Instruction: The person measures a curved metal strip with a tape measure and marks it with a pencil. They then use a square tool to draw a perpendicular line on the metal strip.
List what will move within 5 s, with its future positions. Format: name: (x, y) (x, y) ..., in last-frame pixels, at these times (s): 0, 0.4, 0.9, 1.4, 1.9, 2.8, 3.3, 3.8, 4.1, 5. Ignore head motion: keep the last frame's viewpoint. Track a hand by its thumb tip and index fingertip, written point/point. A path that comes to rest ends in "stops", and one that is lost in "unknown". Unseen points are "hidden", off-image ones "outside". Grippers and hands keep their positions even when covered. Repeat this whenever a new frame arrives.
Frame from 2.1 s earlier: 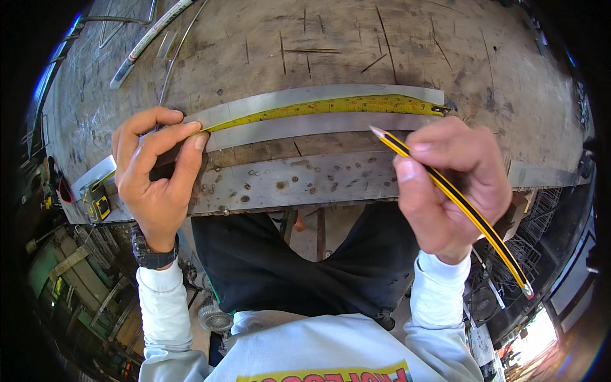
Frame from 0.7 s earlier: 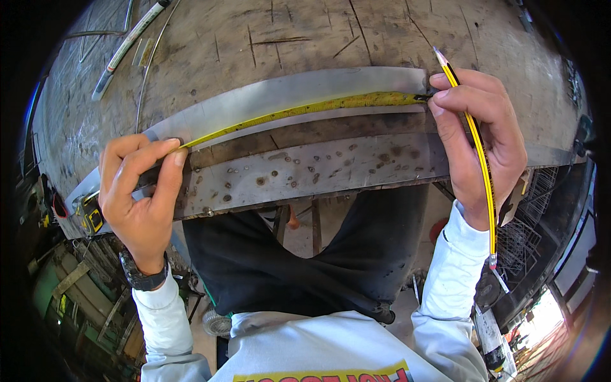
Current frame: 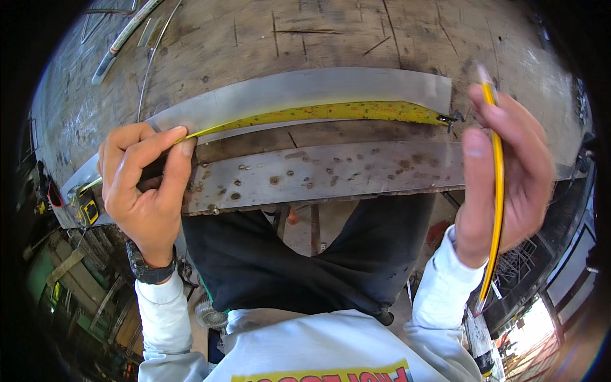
yellow and black striped pencil: (498, 186) (489, 177) (498, 172) (491, 176) (479, 205) (462, 189) (453, 185) (470, 190) (462, 184) (427, 185)
yellow tape measure: (258, 119) (260, 110) (256, 110) (266, 108) (258, 110) (263, 113) (263, 112) (263, 112) (264, 112) (259, 114)
left hand: (183, 145)/(177, 131) (181, 143)/(172, 127) (176, 143)/(168, 128) (221, 129)/(213, 110) (222, 129)/(213, 113) (223, 130)/(216, 110) (222, 131)/(217, 111) (222, 131)/(216, 111) (223, 130)/(216, 110) (218, 127)/(213, 113)
right hand: (459, 141)/(488, 111) (454, 105)/(465, 90) (460, 115)/(482, 89) (454, 105)/(462, 91) (446, 173)/(474, 137) (393, 152)/(416, 145) (388, 140)/(412, 140) (405, 157)/(430, 150) (406, 155)/(427, 140) (375, 146)/(385, 136)

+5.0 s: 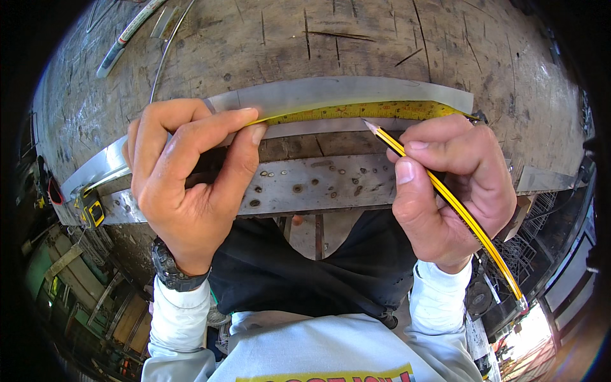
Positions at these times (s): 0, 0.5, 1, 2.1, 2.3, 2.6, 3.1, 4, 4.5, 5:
yellow and black striped pencil: (454, 202) (464, 207) (459, 196) (542, 177) (542, 177) (543, 176) (542, 177) (454, 213) (431, 202) (429, 201)
yellow tape measure: (284, 118) (284, 117) (287, 117) (305, 109) (302, 108) (301, 108) (300, 110) (278, 117) stops
left hand: (239, 130)/(235, 115) (244, 131)/(239, 114) (245, 132)/(239, 113) (220, 132)/(216, 115) (217, 131)/(213, 116) (219, 131)/(212, 117) (221, 133)/(217, 117) (247, 131)/(245, 108) stops
right hand: (406, 160)/(419, 153) (406, 170)/(423, 159) (402, 157)/(418, 149) (533, 148)/(535, 113) (533, 149)/(536, 114) (531, 147)/(532, 112) (533, 147)/(531, 113) (400, 178)/(419, 162) (375, 166)/(388, 157) (368, 162)/(384, 156)

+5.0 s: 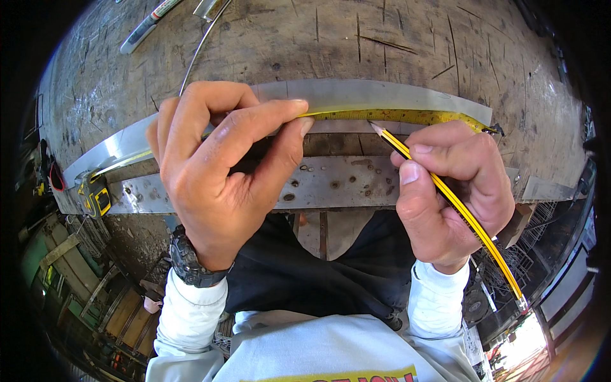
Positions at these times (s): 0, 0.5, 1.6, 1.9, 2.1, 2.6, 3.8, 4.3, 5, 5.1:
yellow and black striped pencil: (459, 204) (465, 198) (443, 188) (453, 209) (432, 219) (432, 214) (440, 208) (452, 205) (411, 211) (412, 208)
yellow tape measure: (318, 115) (319, 114) (267, 115) (263, 116) (266, 115) (266, 116) hidden (265, 116) (253, 121) (252, 117)
left hand: (284, 127)/(289, 104) (283, 127)/(287, 103) (225, 131)/(222, 116) (224, 132)/(219, 118) (216, 134)/(216, 115) (221, 131)/(217, 115) unknown
right hand: (407, 167)/(422, 162) (413, 165)/(430, 157) (416, 119)/(417, 116) (421, 141)/(428, 128) (375, 165)/(399, 158) (367, 160)/(390, 159) (369, 155)/(392, 154) (386, 175)/(412, 156) (341, 165)/(360, 159) (342, 162)/(361, 156)

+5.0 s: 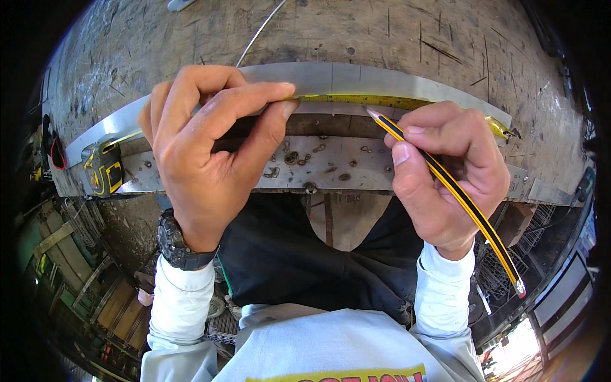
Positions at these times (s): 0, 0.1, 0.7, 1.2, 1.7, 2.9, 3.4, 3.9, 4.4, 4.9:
yellow and black striped pencil: (458, 193) (459, 191) (464, 189) (463, 188) (474, 185) (435, 188) (439, 188) (439, 184) (458, 176) (439, 180)
yellow tape measure: (313, 98) (312, 95) hidden hidden (312, 96) (278, 96) (279, 95) (280, 95) (277, 95) (246, 92)
right hand: (398, 149)/(418, 145) (399, 147)/(418, 142) (400, 152)/(422, 144) (400, 142)/(419, 139) (417, 160)/(433, 142) (372, 141)/(388, 137) (372, 146)/(390, 139) (372, 140)/(390, 133) (411, 154)/(421, 133) (377, 144)/(388, 127)

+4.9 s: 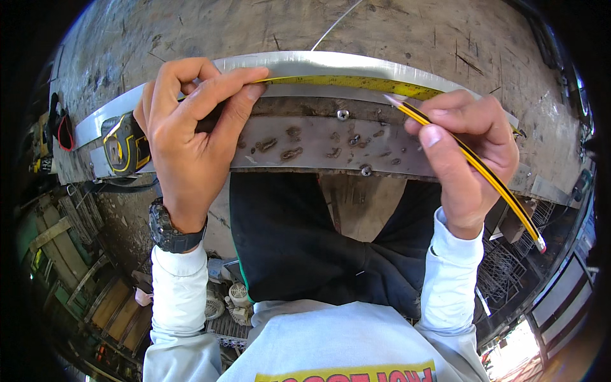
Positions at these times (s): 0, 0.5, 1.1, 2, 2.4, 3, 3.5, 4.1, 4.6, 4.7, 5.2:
yellow and black striped pencil: (477, 164) (457, 165) (462, 164) (465, 162) (464, 158) (437, 155) (433, 154) (436, 153) (470, 149) (459, 153) (460, 152)
yellow tape measure: (305, 80) (302, 83) (304, 82) (305, 82) (292, 81) (284, 81) (283, 80) (284, 81) (283, 81) (280, 80) (262, 81)
left hand: (246, 93)/(253, 71) (253, 96)/(259, 76) (248, 93)/(253, 73) (248, 93)/(253, 73) (245, 90)/(246, 74) (245, 90)/(243, 76) (245, 91)/(242, 78) (244, 91)/(241, 77) (245, 91)/(243, 78) (245, 93)/(242, 81) (204, 98)/(200, 89)
right hand: (430, 135)/(439, 122) (397, 130)/(410, 122) (403, 136)/(413, 130) (406, 136)/(418, 128) (413, 133)/(423, 119) (373, 127)/(388, 116) (368, 124)/(386, 117) (368, 120)/(384, 116) (429, 93)/(442, 71) (415, 90)/(416, 79) (422, 89)/(423, 75)

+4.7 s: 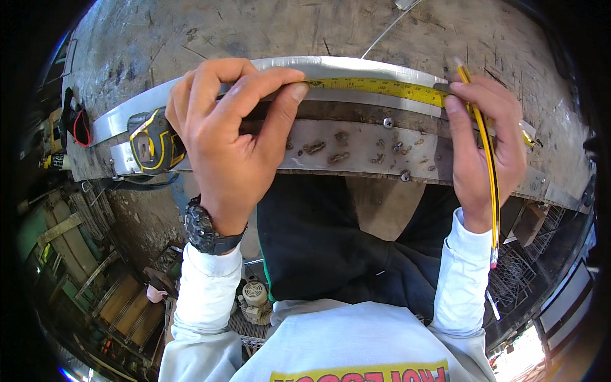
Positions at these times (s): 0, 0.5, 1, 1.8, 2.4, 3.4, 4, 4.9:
yellow and black striped pencil: (490, 162) (491, 161) (453, 170) (456, 162) (466, 158) (461, 158) (432, 158) (429, 158)
yellow tape measure: (331, 83) (315, 82) (308, 84) (310, 85) (307, 85) (287, 84) stops
left hand: (293, 92)/(292, 80) (250, 95)/(245, 85) (249, 97)/(249, 82) (243, 98)/(247, 79) (242, 98)/(247, 79) (223, 102)/(223, 89) (219, 106)/(219, 90) (221, 106)/(218, 92)
right hand: (453, 102)/(455, 92) (460, 101)/(462, 90) (388, 131)/(403, 127) (391, 129)/(410, 124) (408, 136)/(420, 128) (409, 126)/(421, 113) (363, 128)/(380, 118) (364, 124)/(380, 120)

